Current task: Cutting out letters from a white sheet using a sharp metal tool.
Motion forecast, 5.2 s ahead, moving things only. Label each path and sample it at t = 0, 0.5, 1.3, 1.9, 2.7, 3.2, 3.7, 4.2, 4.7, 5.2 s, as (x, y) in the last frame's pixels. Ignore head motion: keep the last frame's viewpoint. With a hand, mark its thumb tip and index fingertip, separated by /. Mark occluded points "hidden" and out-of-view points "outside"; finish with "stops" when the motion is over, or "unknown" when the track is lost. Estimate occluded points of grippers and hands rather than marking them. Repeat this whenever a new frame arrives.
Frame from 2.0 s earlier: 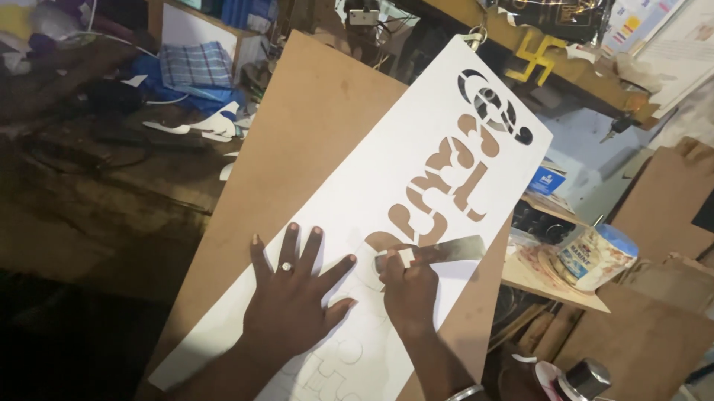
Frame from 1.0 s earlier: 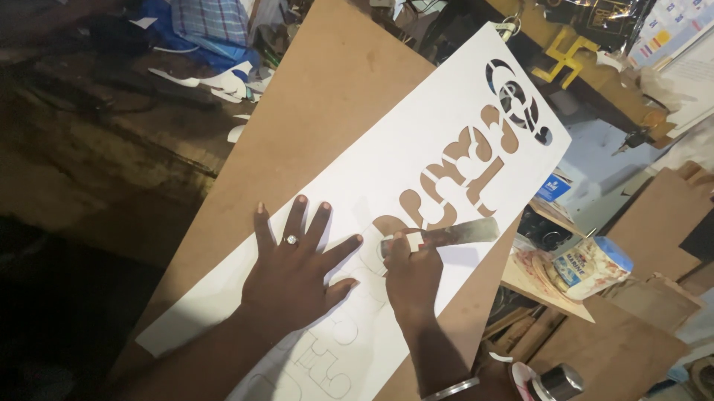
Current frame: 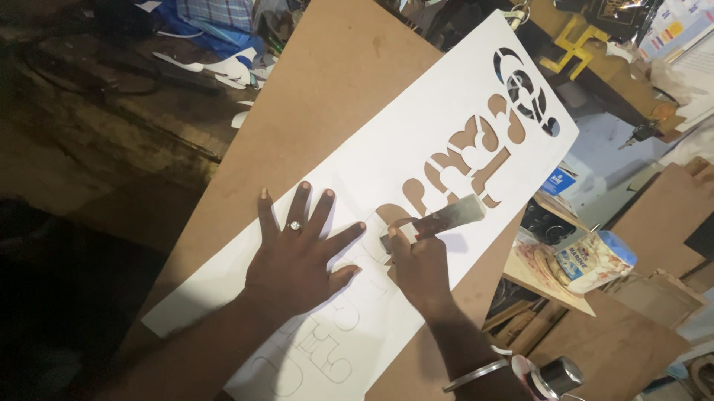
long flat metal cutting blade: (435, 223) (427, 223) (420, 223) (439, 231) (429, 217) (424, 217) (422, 214) (417, 213) (409, 213) (403, 216)
left hand: (356, 270)/(360, 223) (355, 272)/(358, 224) (355, 273)/(357, 225) (353, 270)/(353, 217) stops
right hand: (392, 234)/(394, 250) (391, 239)/(393, 248) (392, 243)/(392, 240) (394, 229)/(388, 244) (386, 214)/(377, 219) (382, 217)/(372, 219) (379, 219)/(372, 219) (374, 221)/(373, 241) (371, 230)/(372, 230) (368, 235)/(372, 231)

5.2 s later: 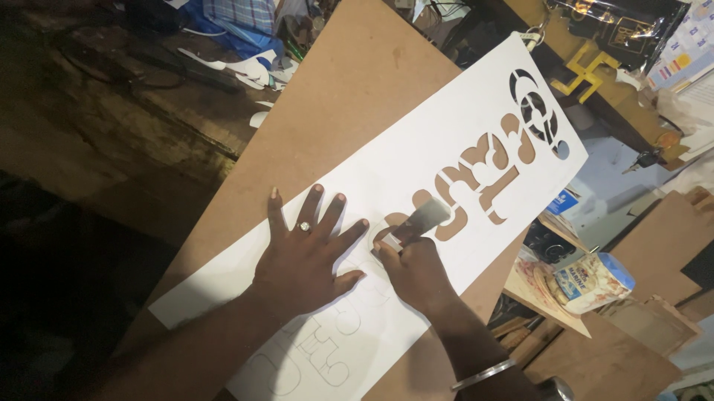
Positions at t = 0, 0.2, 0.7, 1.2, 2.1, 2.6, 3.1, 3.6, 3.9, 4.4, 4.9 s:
white stencil sheet with cut-out letters: (389, 209) (390, 208) (391, 214) (409, 225) (385, 188) (396, 189) (396, 202) stops
long flat metal cutting blade: (414, 226) (420, 227) hidden hidden (509, 294) (510, 297) (510, 308) (506, 308) (502, 295) (501, 296) (500, 309)
left hand: (360, 275)/(361, 221) (360, 276)/(362, 222) (324, 232)/(301, 182) (326, 237)/(317, 247) (398, 307)/(391, 287) (405, 279)/(415, 248) (405, 280)/(409, 250) (408, 280)/(411, 251) stops

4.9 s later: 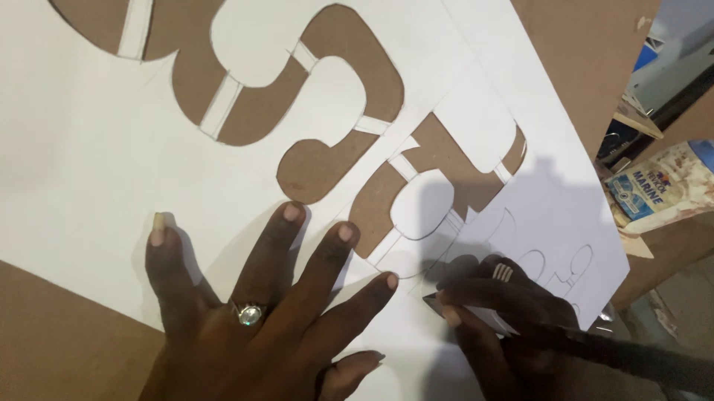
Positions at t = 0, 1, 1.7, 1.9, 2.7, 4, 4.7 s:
long flat metal cutting blade: (563, 340) (617, 304) (621, 293) (623, 284) (623, 279) (595, 278) (597, 301)
left hand: (381, 367)/(380, 286) (375, 378)/(376, 288) (377, 382)/(374, 291) (377, 383)/(373, 288) (374, 379)/(371, 281) stops
right hand: (457, 313)/(454, 295) (507, 264)/(501, 257) (501, 253)/(493, 249) (501, 251)/(490, 248) (489, 260)/(479, 257) (460, 280)/(466, 261) (484, 283)/(475, 272)

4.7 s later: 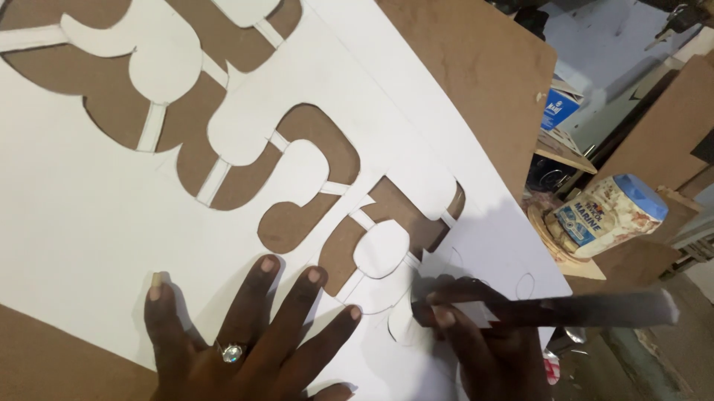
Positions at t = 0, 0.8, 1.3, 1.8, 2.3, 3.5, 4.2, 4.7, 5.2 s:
white stencil sheet with cut-out letters: (299, 206) (308, 195) (292, 197) (273, 212) (272, 223) (273, 215) (284, 201) (300, 199) (304, 204)
long flat metal cutting blade: (541, 312) (555, 346) (396, 380) (513, 347) (513, 342) (428, 351) (435, 334) (444, 332) (495, 350)
small white paper cut-out piece: (379, 294) (379, 294) (379, 294) (379, 294) (379, 294) (353, 313) hidden hidden hidden
left hand: (353, 396)/(346, 308) (385, 311)/(365, 282) (300, 340)/(321, 297) (290, 358)/(303, 320) (299, 373)/(314, 322) (319, 353)/(312, 330) (331, 370)/(325, 328) (332, 390)/(331, 318) (341, 362)/(341, 329)
right hand: (448, 306)/(442, 298) (476, 318)/(469, 305) (461, 324)/(457, 310) (422, 326)/(419, 313) (402, 313)/(404, 306) (433, 320)/(417, 330) (433, 321)/(429, 312) (435, 320)/(435, 305) (445, 310)/(441, 305)

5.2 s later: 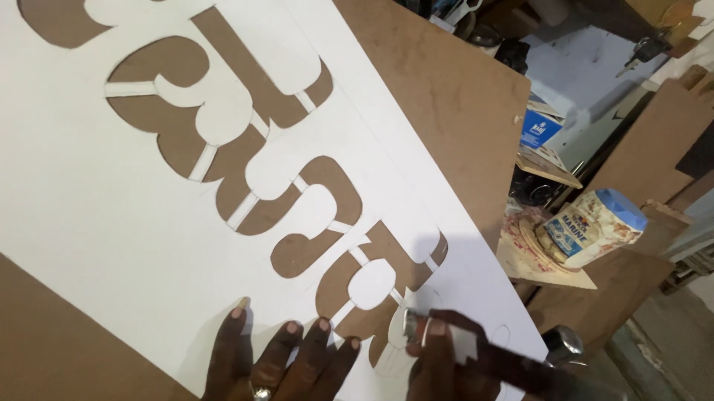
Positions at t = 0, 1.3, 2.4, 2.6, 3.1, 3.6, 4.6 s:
long flat metal cutting blade: (491, 356) (518, 351) (514, 356) (514, 357) (503, 361) (508, 356) (510, 361)
left hand: (344, 370)/(343, 340) (354, 374)/(349, 335) (358, 384)/(351, 337) (360, 381)/(350, 340) (357, 386)/(348, 338) (360, 394)/(349, 337) outside/(350, 337)
right hand: (442, 319)/(439, 314) (433, 307)/(428, 311) unknown

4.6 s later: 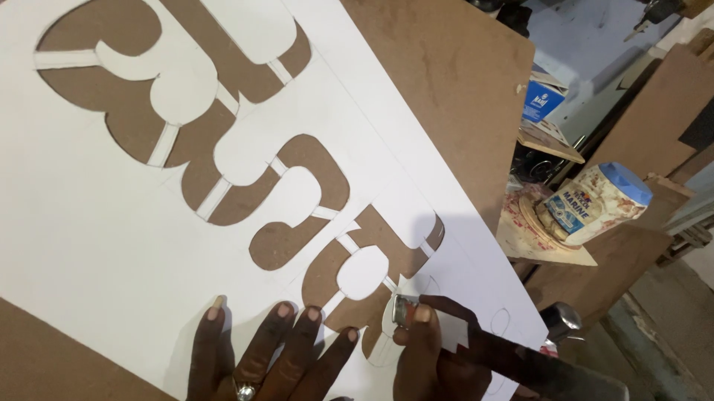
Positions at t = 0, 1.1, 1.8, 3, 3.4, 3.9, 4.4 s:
long flat metal cutting blade: (508, 358) (490, 358) (501, 351) (502, 351) (505, 350) (502, 353) (501, 357)
left hand: outside/(339, 336) (352, 386)/(339, 337) (352, 394)/(338, 339) outside/(339, 335) stops
right hand: (426, 304)/(425, 307) (422, 309)/(428, 308) (419, 302)/(418, 303) (414, 303)/(415, 306) (414, 304)/(416, 306) (409, 309)/(409, 313) (405, 317)/(409, 315)

